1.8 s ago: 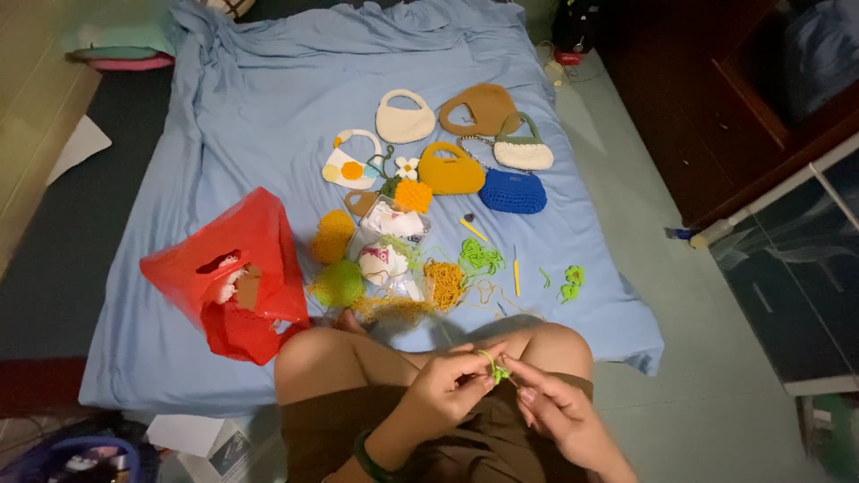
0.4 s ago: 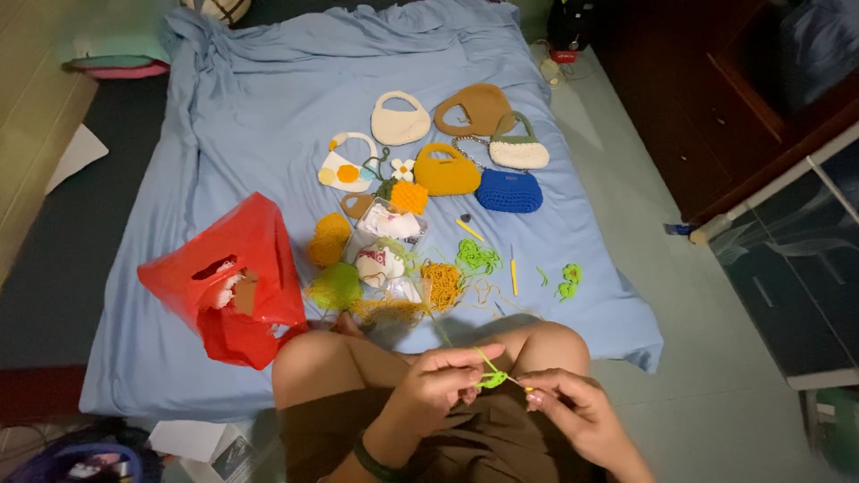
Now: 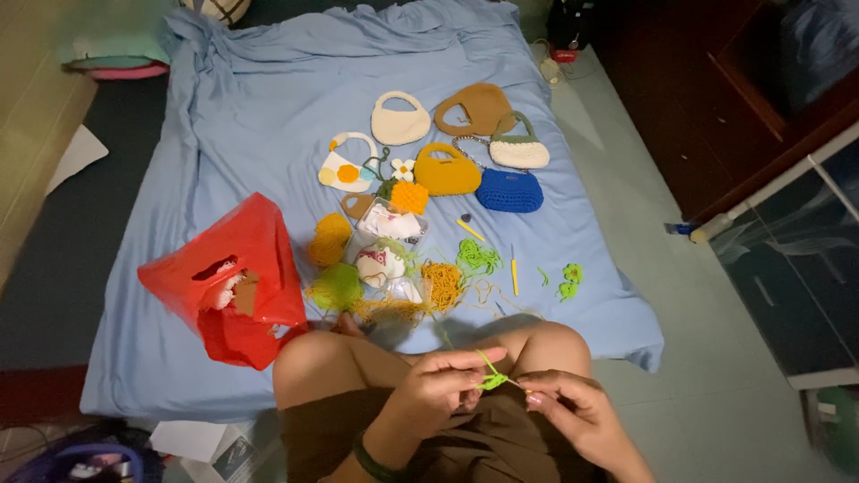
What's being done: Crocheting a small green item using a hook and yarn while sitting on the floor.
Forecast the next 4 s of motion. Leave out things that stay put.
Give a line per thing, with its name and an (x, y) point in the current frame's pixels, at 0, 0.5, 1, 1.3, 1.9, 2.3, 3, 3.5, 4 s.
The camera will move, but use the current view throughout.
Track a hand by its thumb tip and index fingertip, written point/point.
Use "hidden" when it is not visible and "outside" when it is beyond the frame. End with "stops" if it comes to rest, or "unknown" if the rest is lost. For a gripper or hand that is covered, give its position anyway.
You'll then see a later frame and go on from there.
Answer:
small green crochet piece: (493, 381) (498, 383) (486, 377) (482, 374) (491, 388) (479, 386) (485, 365) (494, 377) (499, 381)
yellow-handled crochet hook: (528, 390) (539, 399) (515, 389) (514, 386) (518, 393) (507, 392) (514, 389) (518, 386) (521, 389)
left hand: (476, 378)/(500, 356) (479, 389)/(506, 372) (472, 382)/(484, 368) (483, 388)/(499, 367) (483, 388)/(483, 394) (470, 379)/(490, 362) (477, 369)/(487, 337) (479, 373)/(502, 364) (490, 379)/(500, 385)
right hand: (535, 405)/(521, 387) (545, 396)/(527, 378) (523, 394)/(499, 368) (522, 393)/(499, 362) (524, 405)/(503, 376) (523, 414)/(494, 386) (508, 389)/(497, 365) (528, 391)/(504, 363) (529, 397)/(505, 358)

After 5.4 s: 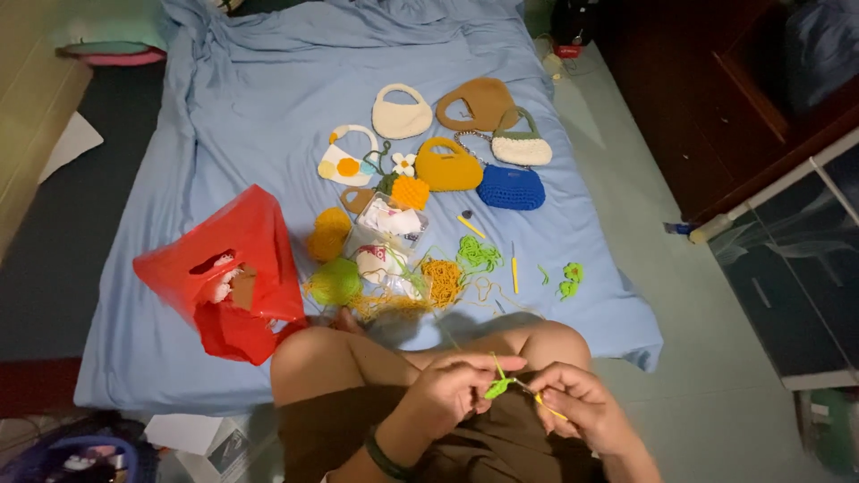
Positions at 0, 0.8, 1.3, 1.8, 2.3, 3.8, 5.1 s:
yellow-handled crochet hook: (540, 398) (525, 375) (517, 369) hidden hidden (525, 383) (517, 386)
left hand: (487, 377)/(516, 364) (488, 388)/(495, 381) (485, 388)/(494, 367) (492, 391)/(493, 380) (487, 395)/(492, 376) (487, 384)/(492, 354) (480, 382)/(489, 364)
right hand: (548, 396)/(531, 389) (523, 375)/(515, 382) (515, 378)/(510, 379) (509, 380)/(506, 379) (505, 386)/(502, 385) (511, 385)/(512, 388) (502, 392)/(499, 394)

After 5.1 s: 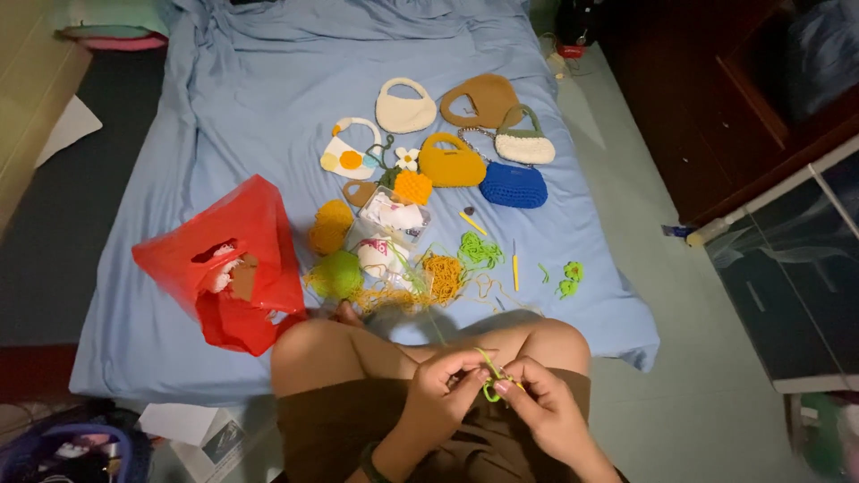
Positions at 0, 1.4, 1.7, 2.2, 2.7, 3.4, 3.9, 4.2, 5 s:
small green crochet piece: (494, 388) (500, 404) (499, 375) (498, 368) (493, 376) (491, 375) (489, 374) (482, 371) (490, 353)
left hand: (483, 378)/(491, 361) (466, 357)/(482, 357) (497, 392)/(495, 329) (489, 380)/(485, 312) (488, 380)/(495, 321) (480, 380)/(500, 334) (477, 370)/(491, 332) (476, 368)/(480, 367) (481, 370)/(483, 352)
right hand: (503, 389)/(500, 391) (509, 409)/(505, 408) (506, 388)/(493, 376) (513, 385)/(512, 349) (516, 389)/(500, 365) (518, 396)/(499, 376) (522, 396)/(501, 376) (522, 404)/(493, 373) (512, 384)/(503, 361)

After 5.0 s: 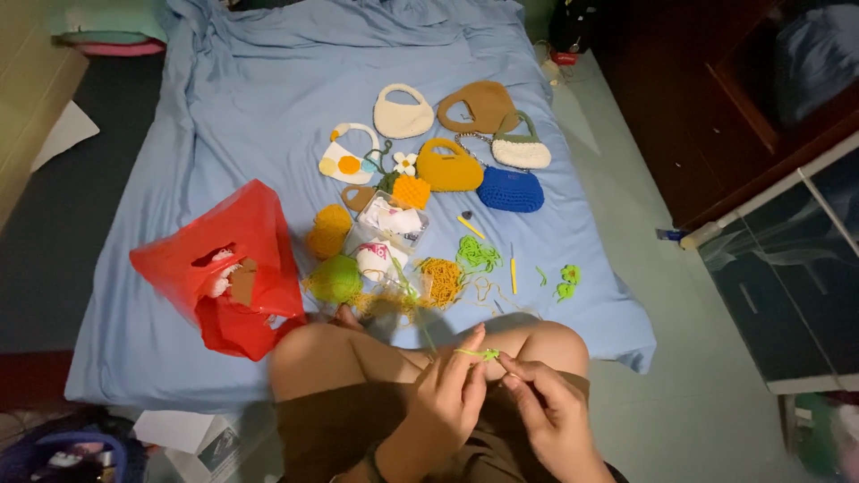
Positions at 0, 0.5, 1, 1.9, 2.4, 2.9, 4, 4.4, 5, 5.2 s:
small green crochet piece: (489, 356) (487, 364) (489, 377) (494, 369) (494, 366) (488, 364) (496, 376) (491, 375) (491, 359) (496, 353)
yellow-handled crochet hook: (510, 373) (514, 378) (518, 382) (516, 382) (525, 378) (527, 379) (524, 387) (521, 382) (516, 373) (514, 370)
left hand: (479, 372)/(482, 354) (480, 375)/(461, 310) (476, 386)/(486, 333) (484, 378)/(496, 368) (481, 370)/(495, 320) (475, 375)/(494, 326) (488, 387)/(501, 363) (480, 378)/(490, 370) (478, 370)/(499, 342) (482, 371)/(501, 329)
right hand: (510, 386)/(501, 364) (502, 384)/(496, 364) (524, 393)/(503, 364) (522, 388)/(498, 367) (516, 385)/(514, 369) (529, 395)/(526, 384) (530, 398)/(510, 374) (542, 409)/(509, 378) (525, 395)/(512, 379) (515, 383)/(507, 373)

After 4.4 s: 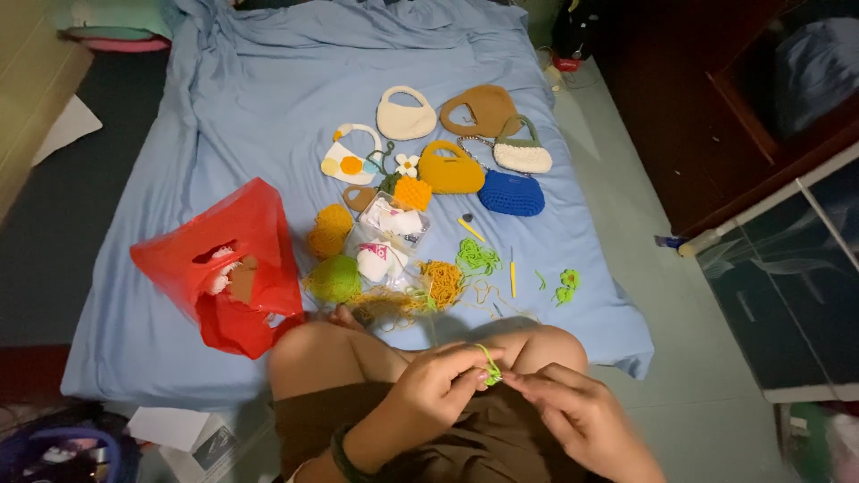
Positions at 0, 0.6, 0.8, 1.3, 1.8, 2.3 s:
small green crochet piece: (491, 376) (491, 360) (496, 354) (486, 365) (495, 377) (494, 370)
left hand: (480, 378)/(490, 371) (478, 370)/(500, 343) (482, 372)/(502, 330) (473, 378)/(482, 360) (477, 386)/(504, 340) (487, 376)/(495, 371)
right hand: (541, 411)/(508, 379) (524, 396)/(511, 380) (514, 385)/(506, 375) (521, 395)/(500, 363) stops

